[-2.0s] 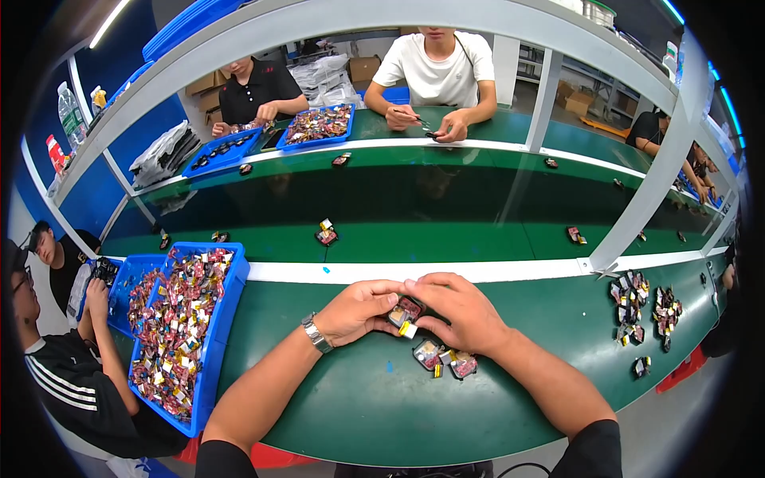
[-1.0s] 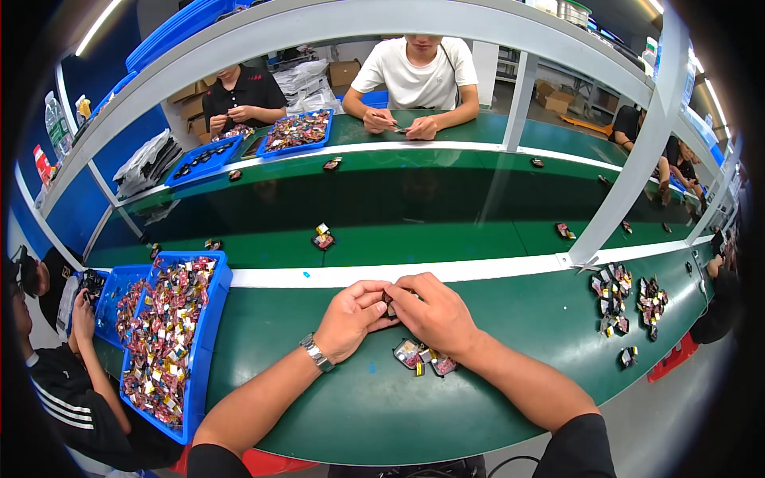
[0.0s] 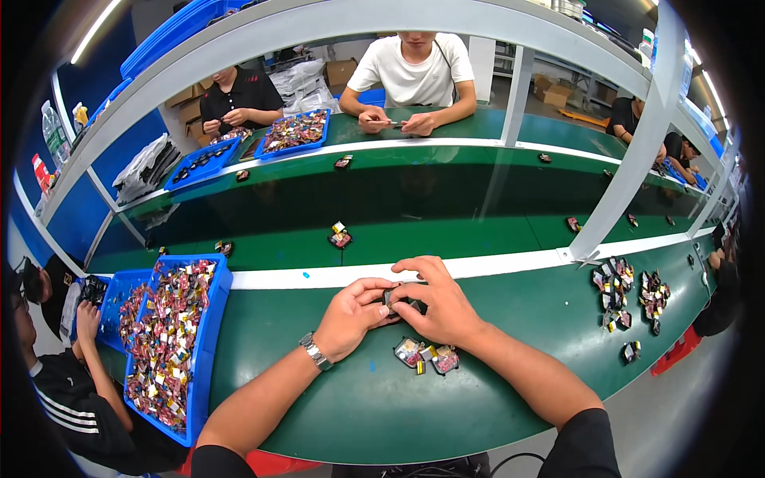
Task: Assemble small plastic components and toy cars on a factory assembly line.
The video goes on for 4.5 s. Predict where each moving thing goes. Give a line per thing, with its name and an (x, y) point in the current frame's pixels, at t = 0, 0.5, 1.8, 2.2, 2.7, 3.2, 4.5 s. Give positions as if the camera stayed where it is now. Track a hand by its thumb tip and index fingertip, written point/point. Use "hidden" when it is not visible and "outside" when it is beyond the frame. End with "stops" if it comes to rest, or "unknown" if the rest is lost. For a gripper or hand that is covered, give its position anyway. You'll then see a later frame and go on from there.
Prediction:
small black casing with red circuit board: (393, 300) (403, 299) (407, 291) (394, 293) (384, 295) (390, 293) (523, 229)
small black casing with red circuit board: (339, 237) (339, 237) (339, 237) (339, 237) (339, 237) (339, 237) (386, 318)
left hand: (387, 307)/(391, 284) (381, 306)/(385, 288) (374, 305)/(378, 290) (375, 299)/(379, 286) (380, 300)/(384, 286) (383, 300)/(388, 287) (377, 294)/(397, 294)
right hand: (400, 307)/(397, 300) (394, 314)/(393, 305) (393, 311)/(385, 304) (394, 308)/(390, 298) (397, 306)/(394, 299) (401, 307)/(395, 295) (408, 323)/(387, 281)

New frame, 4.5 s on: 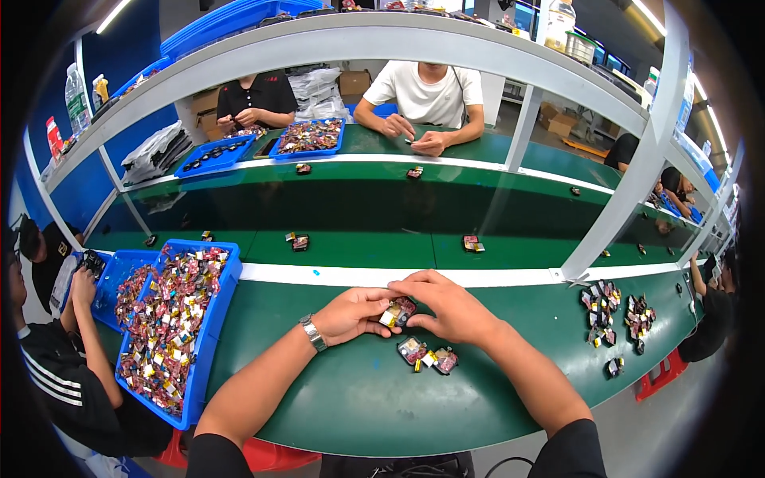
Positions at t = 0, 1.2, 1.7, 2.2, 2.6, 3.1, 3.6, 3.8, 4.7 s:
small black casing with red circuit board: (398, 313) (413, 307) (420, 312) (427, 304) (429, 303) (423, 296) (426, 297) (424, 297) (410, 303)
left hand: (385, 296)/(402, 297) (396, 319)/(403, 295) (394, 318)/(404, 301) (391, 312)/(399, 299) stops
right hand: (412, 324)/(396, 284) (409, 316)/(409, 310) (411, 324)/(411, 319) (406, 322)/(405, 314) (403, 322)/(401, 311) (402, 322)/(396, 311) (405, 320)/(399, 309) (403, 320)/(396, 308) (408, 316)/(405, 307)

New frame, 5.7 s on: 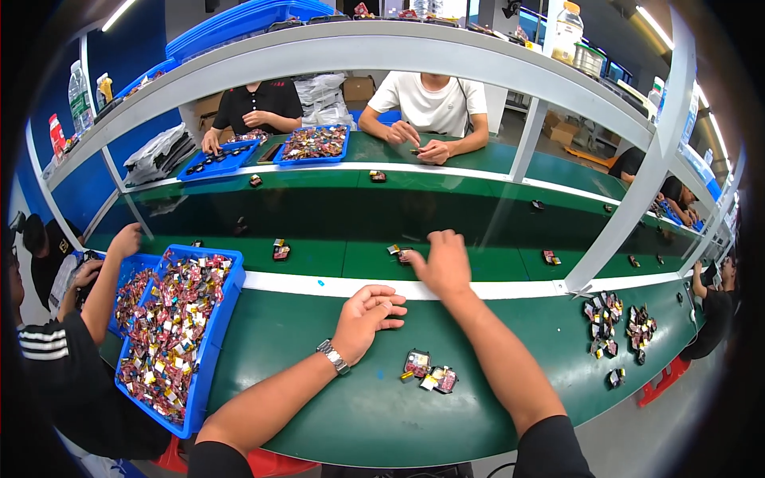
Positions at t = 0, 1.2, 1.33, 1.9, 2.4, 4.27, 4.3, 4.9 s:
small black casing with red circuit board: (403, 256) (422, 322) (424, 322) (438, 327) (448, 318) (452, 316) (451, 316) (444, 312)
left hand: (389, 301)/(393, 291) (404, 326)/(409, 305) (404, 330)/(409, 306) (404, 327)/(409, 311) (400, 324)/(407, 311) (393, 331)/(400, 317) (392, 330)/(399, 317) (397, 321)/(404, 306)
right hand: (416, 256)/(434, 242) (414, 332)/(415, 325) (412, 328)/(414, 324) (411, 341)/(412, 333) (412, 335)/(412, 326) (413, 339)/(408, 327) (412, 340)/(406, 328) (417, 330)/(415, 320)

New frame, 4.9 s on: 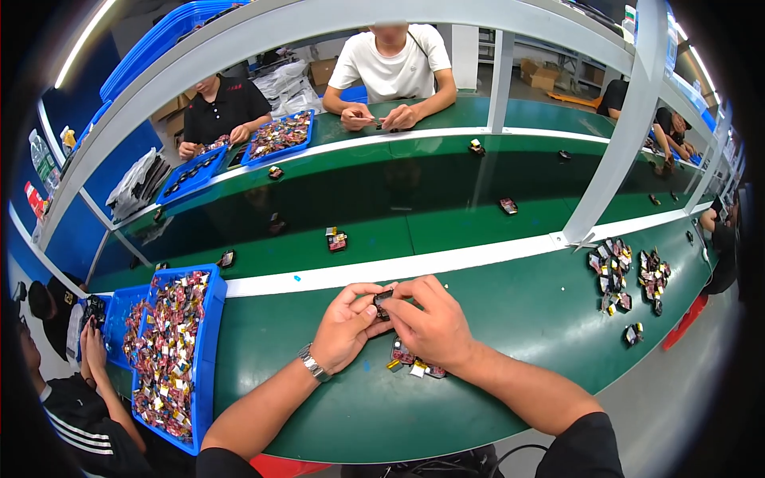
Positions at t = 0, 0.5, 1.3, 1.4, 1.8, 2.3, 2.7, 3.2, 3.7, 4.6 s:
small black casing with red circuit board: (384, 304) (375, 310) (402, 215) (422, 217) stops
small black casing with red circuit board: (336, 240) (336, 240) (336, 240) (336, 240) (343, 288) (383, 313) (379, 315) (378, 324) (380, 322) (386, 316)
left hand: (374, 306)/(379, 289) (378, 308)/(384, 292) (344, 272)/(346, 261) (346, 272)/(349, 263) (331, 265)/(348, 259) (380, 333)/(388, 314) (378, 341)/(385, 323) (382, 308)/(388, 301) (377, 310)/(388, 291) (385, 314)/(387, 298)
right hand: (394, 314)/(388, 304) (396, 313)/(388, 305) (407, 223)/(418, 205) (379, 236)/(400, 213) (387, 285)/(360, 257) (413, 323)/(374, 320) (409, 333)/(374, 330) (409, 331)/(382, 299) (407, 323)/(388, 304) (403, 326)/(400, 316)

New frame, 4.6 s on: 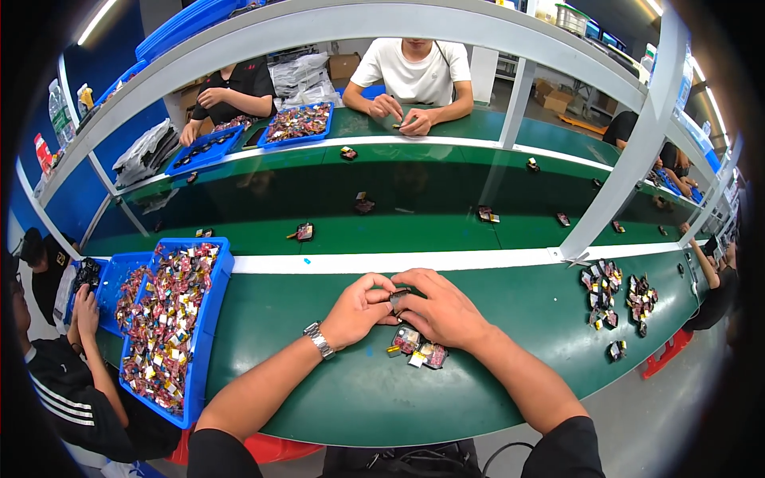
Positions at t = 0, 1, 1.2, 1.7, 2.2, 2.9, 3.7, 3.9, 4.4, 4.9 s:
left hand: (389, 304)/(393, 290) (383, 320)/(395, 304) (384, 319)/(394, 304) (383, 315)/(393, 300) (385, 317)/(394, 303) (385, 316)/(392, 303) (383, 310)/(389, 295) (384, 309)/(390, 294) (387, 312)/(394, 299) (381, 304)/(384, 284)
right hand: (406, 317)/(405, 307) (397, 329)/(396, 320) (397, 330)/(396, 322) (398, 326)/(393, 313) (399, 327)/(392, 314) (401, 327)/(393, 315) (401, 317)/(396, 305) (403, 320)/(397, 308) (405, 319)/(399, 309) (394, 308)/(391, 292)

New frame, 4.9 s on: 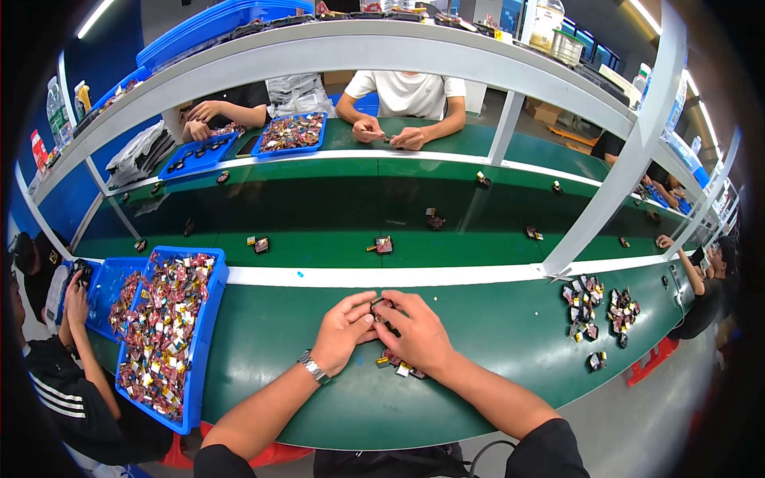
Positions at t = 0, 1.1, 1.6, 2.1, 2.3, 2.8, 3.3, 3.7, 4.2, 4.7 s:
small black casing with red circuit board: (381, 311) (459, 247) stops
small black casing with red circuit board: (382, 245) (382, 245) (412, 246) (372, 320) (369, 330) (375, 320) (381, 320) (392, 315) (395, 311) (388, 311)
small black casing with red circuit board: (435, 220) (419, 271) (404, 321) (404, 321) (404, 321) hidden hidden hidden hidden hidden
left hand: (371, 317)/(374, 298) (371, 318)/(379, 311) (364, 312)/(370, 308) (356, 299)/(372, 302) (366, 313)/(378, 305) (372, 320)/(380, 305) (373, 326)/(381, 304) (371, 323)/(379, 306) (370, 321)/(376, 303) (365, 318)/(372, 302)
right hand: (384, 321)/(380, 306) (420, 289)/(422, 262) (410, 258)/(427, 240) (390, 324)/(383, 285) (394, 332)/(380, 299) (388, 330)/(384, 320) (387, 328)/(384, 323) (383, 329)/(381, 322) (380, 328)/(376, 318) (380, 329)/(374, 317)

